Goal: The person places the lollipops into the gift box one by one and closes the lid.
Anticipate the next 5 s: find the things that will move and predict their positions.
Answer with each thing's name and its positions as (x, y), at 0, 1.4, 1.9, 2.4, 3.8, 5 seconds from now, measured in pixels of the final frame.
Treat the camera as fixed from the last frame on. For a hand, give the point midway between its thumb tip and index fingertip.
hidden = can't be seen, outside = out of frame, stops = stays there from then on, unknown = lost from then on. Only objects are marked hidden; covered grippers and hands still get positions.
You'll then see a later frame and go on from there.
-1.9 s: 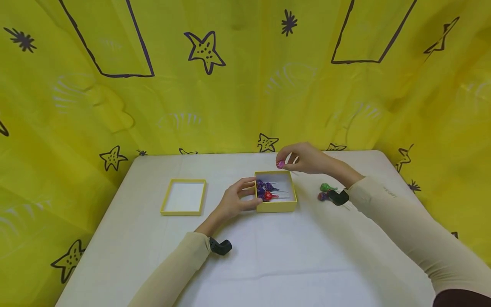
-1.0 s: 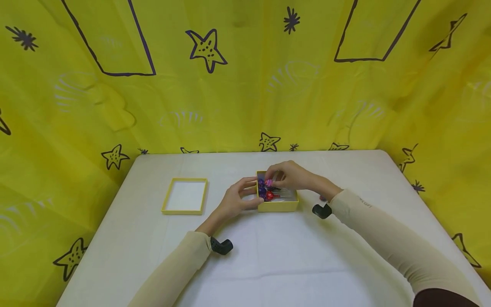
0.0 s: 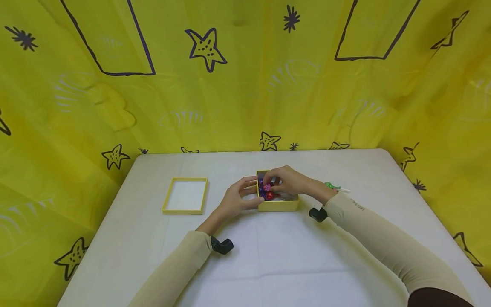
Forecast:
right hand: (270, 189) (275, 183) (292, 182) (307, 185) (329, 200) (328, 200)

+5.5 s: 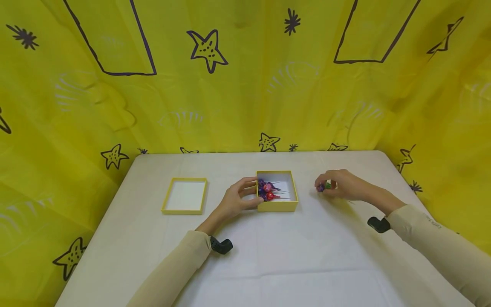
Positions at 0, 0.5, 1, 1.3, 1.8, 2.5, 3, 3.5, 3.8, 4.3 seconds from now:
purple lollipop: (321, 188) (316, 177) (303, 170) (293, 170) (278, 174) (269, 191) (267, 195) stops
right hand: (324, 192) (319, 181) (306, 174) (296, 173) (280, 177) (272, 195) (269, 199) stops

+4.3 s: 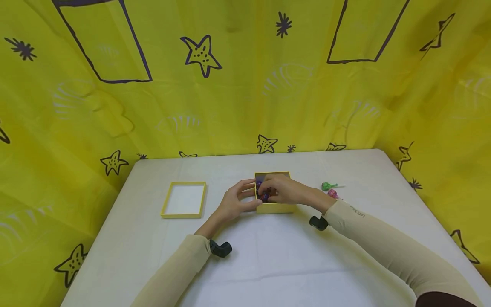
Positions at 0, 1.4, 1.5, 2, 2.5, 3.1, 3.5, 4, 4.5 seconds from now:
green lollipop: (325, 186) (325, 186) (325, 186) (325, 186) (325, 186) (324, 186) (324, 186) (323, 184) (316, 174)
right hand: (267, 200) (293, 182) (297, 181) (318, 181) (326, 185) (326, 189) (327, 188) (327, 186) (319, 177)

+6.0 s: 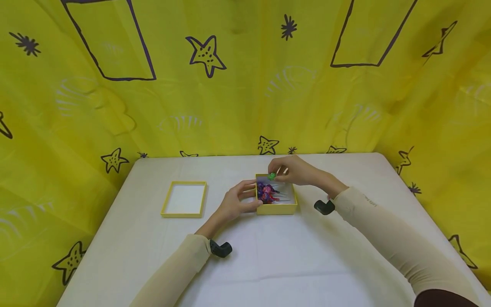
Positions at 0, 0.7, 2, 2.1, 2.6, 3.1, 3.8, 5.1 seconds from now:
green lollipop: (272, 176) (270, 183) (265, 184) stops
right hand: (275, 178) (273, 186) (269, 186) (270, 186) (273, 185) (278, 182) (302, 182) (334, 197)

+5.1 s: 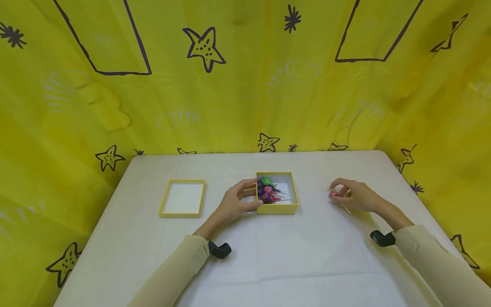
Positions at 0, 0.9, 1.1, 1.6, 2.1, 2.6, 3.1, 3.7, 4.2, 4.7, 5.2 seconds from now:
pink lollipop: (334, 194) (334, 195) (334, 195) (331, 193) (322, 177) (310, 168) (294, 166) (273, 177) (268, 186) stops
right hand: (335, 196) (336, 198) (336, 198) (334, 196) (325, 180) (313, 171) (297, 168) (276, 180) (271, 190) stops

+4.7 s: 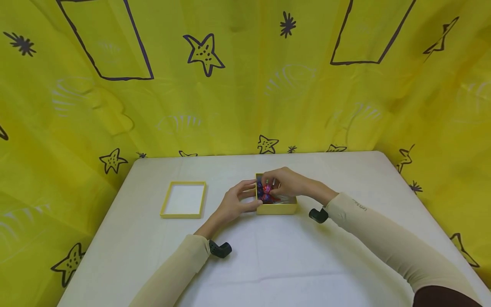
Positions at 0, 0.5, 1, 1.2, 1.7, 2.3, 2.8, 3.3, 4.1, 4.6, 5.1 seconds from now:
right hand: (270, 192) (270, 192) (271, 193) (271, 193) (270, 191) (269, 180) (267, 174) (249, 174) (210, 189) (203, 194) (205, 197)

